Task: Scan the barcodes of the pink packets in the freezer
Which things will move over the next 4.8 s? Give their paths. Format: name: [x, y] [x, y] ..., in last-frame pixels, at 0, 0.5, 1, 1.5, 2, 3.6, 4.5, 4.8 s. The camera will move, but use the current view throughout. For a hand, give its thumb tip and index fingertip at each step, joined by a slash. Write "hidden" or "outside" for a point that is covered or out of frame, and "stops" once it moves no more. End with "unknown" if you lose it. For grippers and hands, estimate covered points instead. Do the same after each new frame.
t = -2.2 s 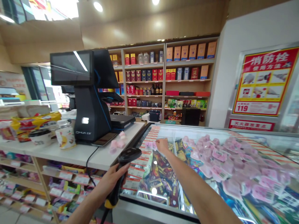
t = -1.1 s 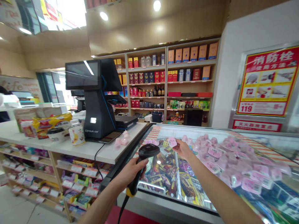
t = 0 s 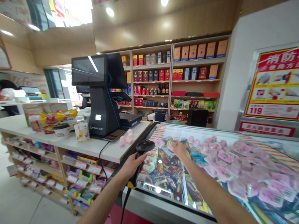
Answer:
black and yellow barcode scanner: [139, 159] [140, 162] [143, 171] [145, 174] [143, 170] [149, 155] [152, 162] [157, 166]
pink packet: [171, 146] [163, 145] [161, 145] [161, 145] [161, 145] hidden hidden hidden
pink packet: hidden hidden [218, 172] [187, 152] [176, 149] [179, 148] [171, 146] [171, 146]
pink packet: hidden hidden hidden hidden hidden hidden [203, 148] [197, 147]
left hand: [146, 154]/[143, 162] [148, 157]/[145, 167] [152, 167]/[149, 174] [154, 168]/[149, 178] [151, 165]/[148, 173] [157, 151]/[154, 157] [159, 158]/[156, 165] [165, 163]/[162, 172]
right hand: [172, 144]/[173, 142] [165, 144]/[164, 141] [211, 166]/[210, 165] [184, 146]/[181, 147] [177, 145]/[174, 146] [179, 144]/[179, 145] [203, 150]/[201, 147] unknown

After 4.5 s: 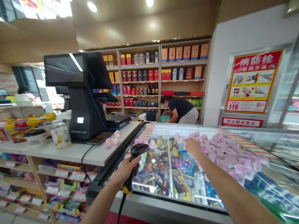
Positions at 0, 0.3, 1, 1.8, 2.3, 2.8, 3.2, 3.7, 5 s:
black and yellow barcode scanner: [135, 162] [138, 165] [141, 172] [157, 150] [219, 151] [215, 161] [199, 171] [205, 168] [198, 165]
pink packet: [186, 144] [181, 143] [166, 143] [151, 147] [151, 147] [151, 147] hidden hidden hidden
pink packet: hidden hidden hidden hidden [191, 148] [181, 144] [166, 145] [154, 145] [156, 142]
left hand: [141, 156]/[140, 164] [146, 160]/[144, 169] [148, 167]/[146, 175] [162, 151]/[162, 147] [192, 154]/[192, 145] [176, 142]/[176, 142] [161, 142]/[161, 143] [152, 141]/[150, 140] unknown

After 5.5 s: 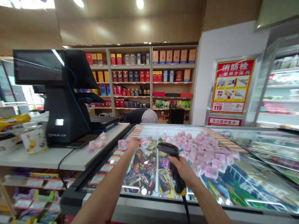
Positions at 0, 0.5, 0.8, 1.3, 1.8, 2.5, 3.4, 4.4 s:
black and yellow barcode scanner: [174, 163] [167, 155] [185, 147] [199, 149] [173, 155] [173, 154] [203, 153] [174, 156]
pink packet: hidden hidden hidden [187, 155] [149, 140] [137, 144] [138, 142] hidden
pink packet: hidden hidden hidden hidden hidden hidden [190, 169] [141, 146]
right hand: [169, 157]/[170, 165] [163, 150]/[164, 156] [181, 142]/[182, 146] [196, 143]/[196, 148] [170, 148]/[169, 154] [170, 147]/[170, 155] [198, 146]/[198, 150] [171, 149]/[171, 158]

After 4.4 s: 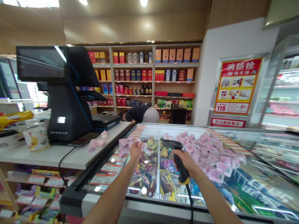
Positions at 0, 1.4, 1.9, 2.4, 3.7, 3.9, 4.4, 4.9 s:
black and yellow barcode scanner: [177, 157] [197, 153] [172, 157] [173, 154] [135, 157] [121, 153] [109, 149] [76, 156]
pink packet: [143, 146] [144, 153] [144, 153] [144, 153] hidden hidden hidden hidden
pink packet: hidden [168, 137] [144, 141] hidden [143, 143] stops
left hand: [141, 142]/[140, 142] [169, 145]/[170, 145] [141, 135]/[141, 136] unknown
right hand: [174, 150]/[174, 159] [193, 146]/[192, 152] [168, 150]/[168, 160] [168, 149]/[169, 158] [152, 143]/[151, 146] [160, 137]/[160, 133] [171, 143]/[169, 144] [166, 139]/[162, 138]

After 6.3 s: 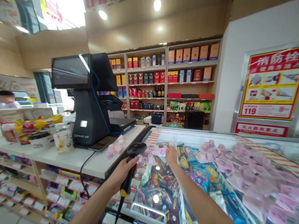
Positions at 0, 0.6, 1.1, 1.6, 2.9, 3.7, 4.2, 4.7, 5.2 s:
black and yellow barcode scanner: [131, 163] [147, 159] [156, 170] [148, 163] [151, 164] [160, 167] [144, 164] [148, 167] [155, 172]
pink packet: hidden [203, 153] [193, 142] [188, 145] [173, 153] hidden hidden hidden hidden
pink packet: hidden hidden hidden hidden [201, 157] [193, 146] [168, 149] [168, 149] hidden
left hand: [140, 156]/[139, 164] [154, 152]/[154, 156] [163, 163]/[163, 169] [155, 156]/[154, 161] [159, 158]/[159, 163] [167, 161]/[165, 168] [152, 158]/[151, 165] [157, 163]/[157, 169] [164, 167]/[163, 174]
right hand: [168, 150]/[167, 146] [199, 156]/[198, 152] [192, 140]/[189, 136] [190, 143]/[187, 138] [199, 153]/[197, 150] [195, 143]/[192, 142] [176, 149]/[175, 145] [185, 151]/[184, 147] [218, 174]/[215, 163]

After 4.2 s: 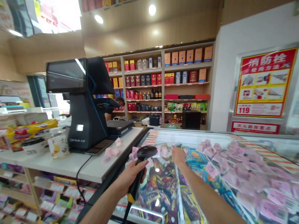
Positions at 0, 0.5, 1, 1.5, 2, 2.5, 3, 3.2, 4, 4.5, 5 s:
black and yellow barcode scanner: [140, 167] [144, 169] [152, 174] [158, 170] [156, 164] [145, 161] [152, 166] [153, 169] [151, 168] [144, 164] [151, 168]
pink packet: hidden hidden [219, 178] [189, 152] [186, 149] [166, 148] [170, 149] [170, 149] [170, 149] hidden hidden
pink packet: hidden hidden hidden hidden hidden hidden [210, 147] [197, 148] [184, 151] [169, 146] [170, 148]
left hand: [148, 160]/[147, 167] [153, 164]/[153, 171] [160, 168]/[159, 175] [166, 165]/[165, 171] [164, 158]/[162, 166] [154, 154]/[152, 160] [160, 158]/[158, 165] [162, 160]/[160, 167] [159, 160]/[158, 167] [151, 157]/[151, 163] [158, 159]/[157, 166]
right hand: [173, 150]/[172, 146] [181, 152]/[180, 148] [214, 173]/[211, 162] [191, 153]/[188, 139] [184, 152]/[185, 141] [168, 153]/[169, 143] [209, 151]/[206, 149] [196, 151]/[192, 143] [182, 153]/[183, 142] [169, 152]/[170, 140] [197, 151]/[195, 148]

